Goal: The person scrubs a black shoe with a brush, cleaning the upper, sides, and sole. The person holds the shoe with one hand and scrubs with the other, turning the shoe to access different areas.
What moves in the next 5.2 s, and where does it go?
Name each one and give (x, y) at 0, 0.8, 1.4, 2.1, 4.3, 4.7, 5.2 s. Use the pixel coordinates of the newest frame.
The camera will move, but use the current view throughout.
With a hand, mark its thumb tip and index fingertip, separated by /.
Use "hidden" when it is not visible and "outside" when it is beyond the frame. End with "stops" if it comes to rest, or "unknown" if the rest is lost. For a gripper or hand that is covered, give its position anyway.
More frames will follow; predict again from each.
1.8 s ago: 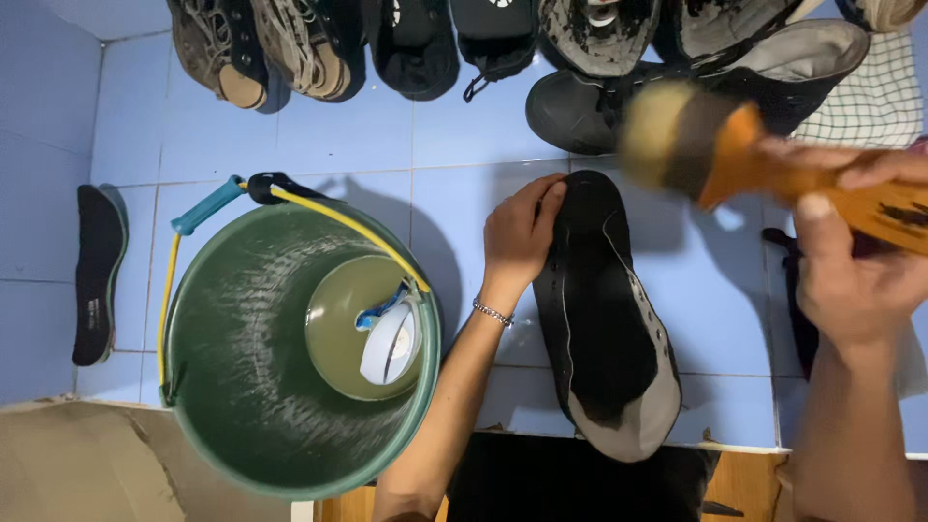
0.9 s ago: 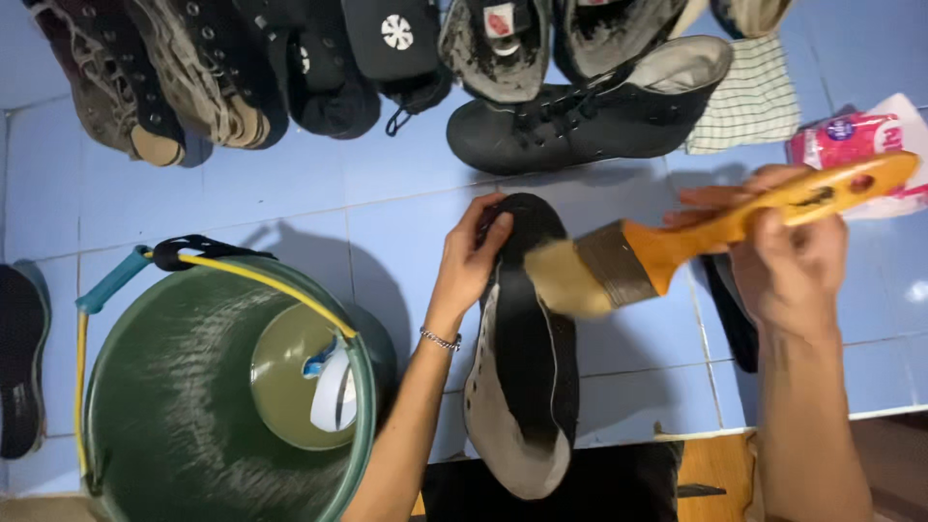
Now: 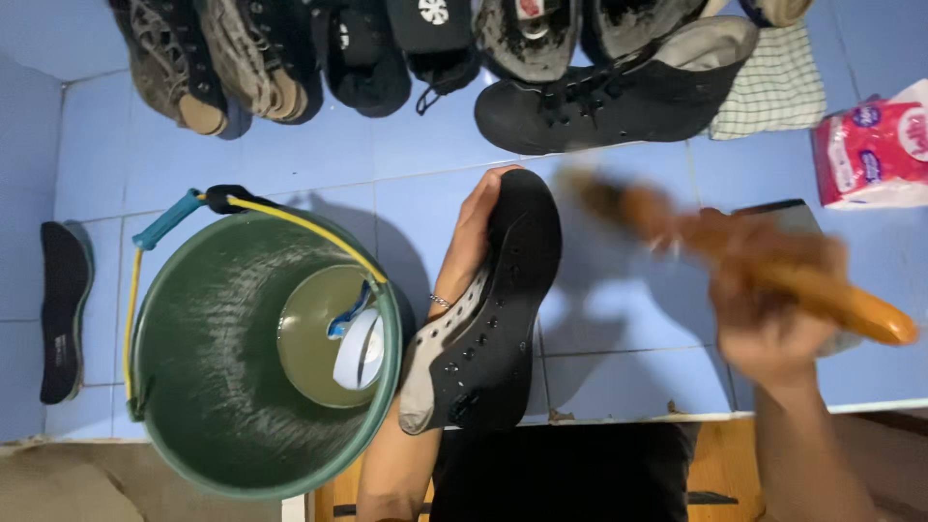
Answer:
unlaced black high-top shoe: (493, 304) (492, 303) (487, 302) (490, 303) (506, 305) (505, 307) (535, 306)
wide paintbrush with orange handle: (725, 249) (665, 384) (672, 340) (671, 322) (672, 434) (698, 252) (716, 182)
left hand: (493, 185)/(522, 182) (492, 183)/(525, 187) (490, 181)/(522, 186) (492, 181)/(523, 187) (508, 184)/(521, 193) (511, 186)/(523, 192) (531, 201)/(523, 186)
right hand: (742, 279)/(749, 279) (706, 423)/(682, 387) (713, 385)/(690, 349) (705, 354)/(680, 318) (611, 425)/(604, 413) (685, 239)/(687, 237) (713, 164)/(699, 172)

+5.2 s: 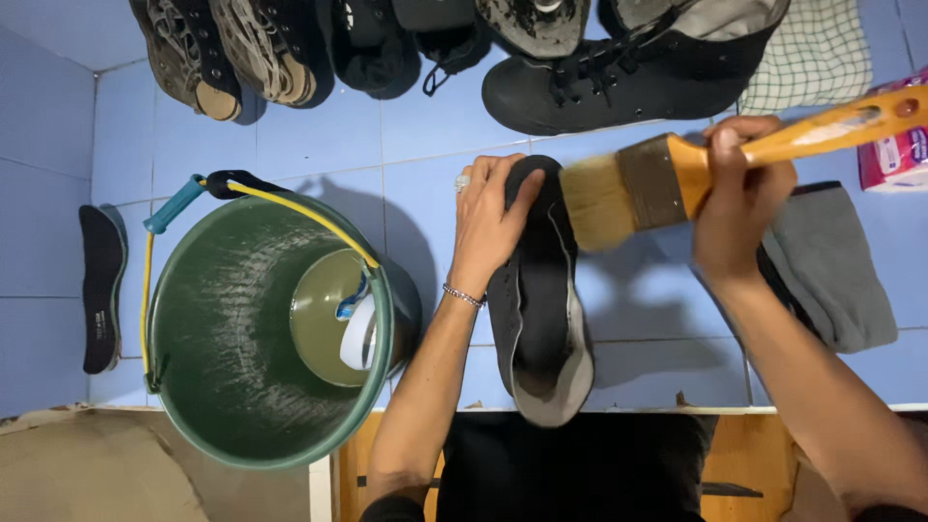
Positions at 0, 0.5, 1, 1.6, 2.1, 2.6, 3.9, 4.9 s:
unlaced black high-top shoe: (539, 290) (535, 291) (529, 295) (526, 301) (532, 305) (535, 304) (508, 309) (493, 289)
wide paintbrush with orange handle: (732, 160) (722, 247) (728, 212) (718, 233) (705, 263) (615, 214) (668, 201) (602, 298)
left hand: (535, 181)/(529, 166) (565, 195)/(544, 146) (563, 201)/(553, 160) (562, 202)/(549, 167) (546, 199)/(534, 177) (525, 183)/(527, 172) (505, 147)/(514, 179) (502, 130)/(512, 168)
right hand: (729, 139)/(715, 148) (665, 230)/(677, 237) (704, 186)/(697, 196) (684, 221)/(679, 232) (676, 237)/(666, 247) (559, 189)/(608, 217) (592, 170)/(621, 194) (529, 310)/(566, 325)

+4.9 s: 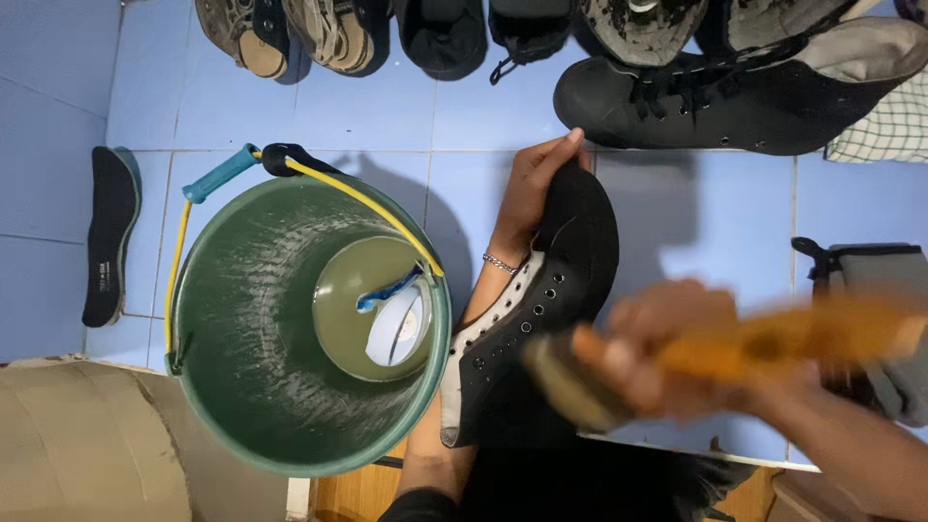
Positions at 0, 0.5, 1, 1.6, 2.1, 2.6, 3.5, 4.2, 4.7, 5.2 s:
unlaced black high-top shoe: (539, 307) (544, 309) (545, 315) (557, 297) (557, 312) (556, 316) (533, 313) (578, 339) (589, 341) (591, 342)
wide paintbrush with orange handle: (696, 357) (705, 416) (770, 265) (722, 383) (711, 425) (715, 422) (719, 349) (811, 203) (779, 232) (793, 298)
left hand: (580, 139)/(582, 181) (579, 137)/(582, 180) (581, 135)/(583, 181) (577, 136)/(582, 184) (582, 133)/(584, 184) (580, 134)/(583, 183) (548, 127)/(567, 180) (597, 151)/(592, 197) (618, 207)/(617, 199) (614, 209)/(616, 197)
right hand: (609, 355)/(643, 375) (659, 360)/(691, 381) (768, 271)/(825, 269) (713, 399)/(694, 392) (722, 445)/(665, 440) (619, 459)/(668, 455) (698, 351)/(726, 366) (900, 140)/(847, 151) (768, 219)/(745, 198) (763, 301)/(718, 299)

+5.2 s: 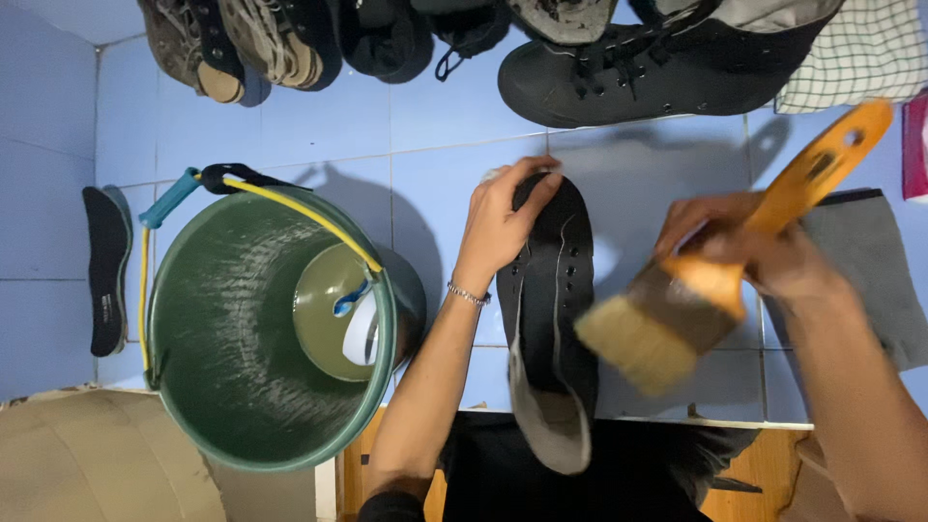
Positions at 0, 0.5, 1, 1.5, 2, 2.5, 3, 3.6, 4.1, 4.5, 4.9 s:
unlaced black high-top shoe: (551, 319) (559, 315) (548, 307) (534, 318) (542, 299) (540, 302) (535, 313) (514, 308) stops
wide paintbrush with orange handle: (732, 254) (728, 217) (749, 213) (704, 257) (711, 305) (689, 304) (718, 273) (730, 234) (673, 295) (687, 354) (681, 249)
left hand: (557, 187)/(561, 175) outside/(565, 358) (537, 395)/(506, 405) (517, 386)/(489, 401) (562, 402)/(538, 415) (533, 397)/(518, 414) (507, 402)/(494, 421) (461, 398)/(464, 393) (455, 405)/(457, 419) (450, 409)/(454, 429) (452, 409)/(458, 410)
right hand: (702, 259)/(666, 263) (702, 200)/(684, 189) (764, 202)/(737, 180) (750, 245)/(687, 217) (690, 317)/(657, 295) (678, 308)/(640, 295) (722, 263)/(693, 242) (722, 220)/(705, 204) (644, 293)/(617, 284) (722, 333)/(687, 312) (676, 240)/(659, 233)

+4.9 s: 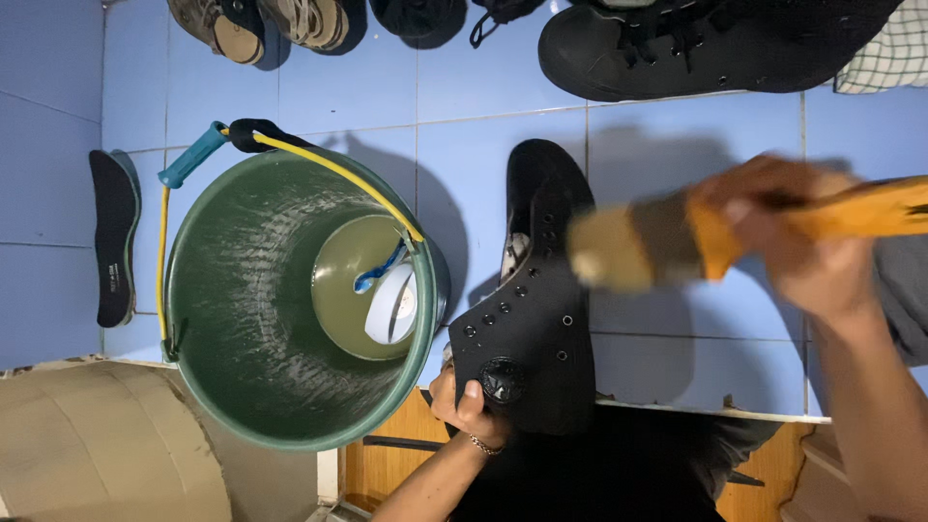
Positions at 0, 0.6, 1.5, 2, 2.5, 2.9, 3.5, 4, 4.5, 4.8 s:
unlaced black high-top shoe: (536, 290) (543, 289) (570, 286) (569, 279) (576, 288) (577, 290) (582, 282) (584, 289) (586, 265) (582, 252)
wide paintbrush with orange handle: (740, 226) (738, 224) (802, 223) (737, 282) (803, 222) (800, 189) (780, 208) (815, 269) (769, 246) (757, 258)
left hand: (475, 389)/(478, 391) (483, 390)/(472, 410) (529, 388)/(514, 405) (524, 390)/(507, 408) (532, 390)/(511, 408) (537, 410)/(530, 404) (564, 327)/(599, 314) (584, 323)/(618, 326) (593, 277)/(593, 290) (596, 277)/(586, 278)
right hand: (734, 217)/(715, 209) (730, 203)/(711, 202) (797, 230)/(797, 202) (688, 278)/(678, 267) (808, 194)/(800, 196) (791, 164)/(784, 164) (758, 188)/(744, 190) (829, 248)/(800, 243) (746, 231)/(735, 235) (741, 238)/(720, 238)

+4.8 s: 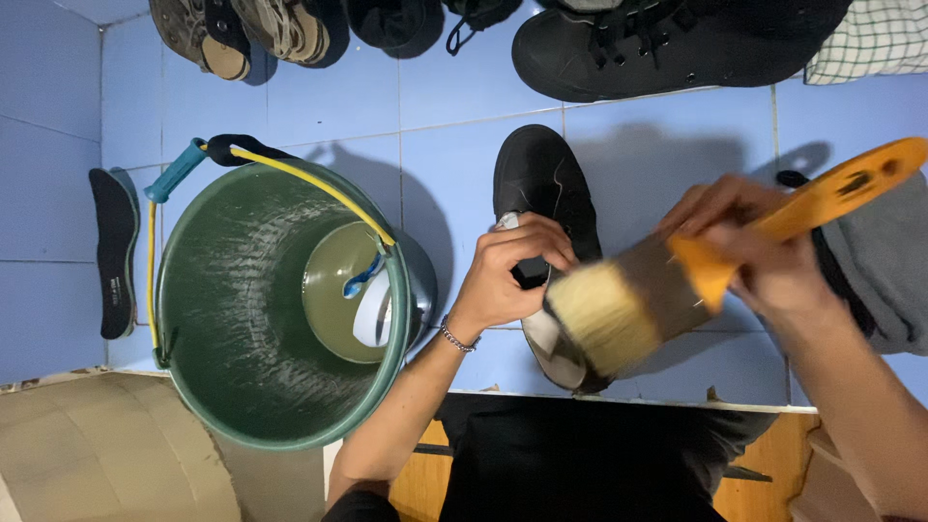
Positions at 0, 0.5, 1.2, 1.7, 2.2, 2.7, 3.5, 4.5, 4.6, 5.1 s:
unlaced black high-top shoe: (560, 254) (562, 255) (559, 259) (558, 258) (545, 261) (544, 259) (536, 261) (527, 251) (533, 253) (518, 254)
wide paintbrush with orange handle: (728, 254) (766, 241) (770, 234) (770, 222) (720, 267) (761, 253) (735, 255) (665, 219) (686, 196) (720, 249)
left hand: (574, 277)/(565, 279) (567, 260)/(564, 272) (555, 263)/(553, 265) (547, 257)/(548, 264) (516, 260)/(535, 271) (509, 253)/(526, 265) (506, 258)/(527, 268) (508, 253)/(524, 268) (516, 251)/(524, 268) (482, 245)/(505, 258)
right hand: (711, 235)/(692, 236) (759, 219)/(750, 225) (764, 208)/(762, 214) (738, 207)/(743, 218) (686, 258)/(685, 267) (746, 232)/(739, 235) (735, 226)/(732, 230) (640, 183)/(646, 211) (664, 157)/(678, 180) (722, 178)/(717, 209)

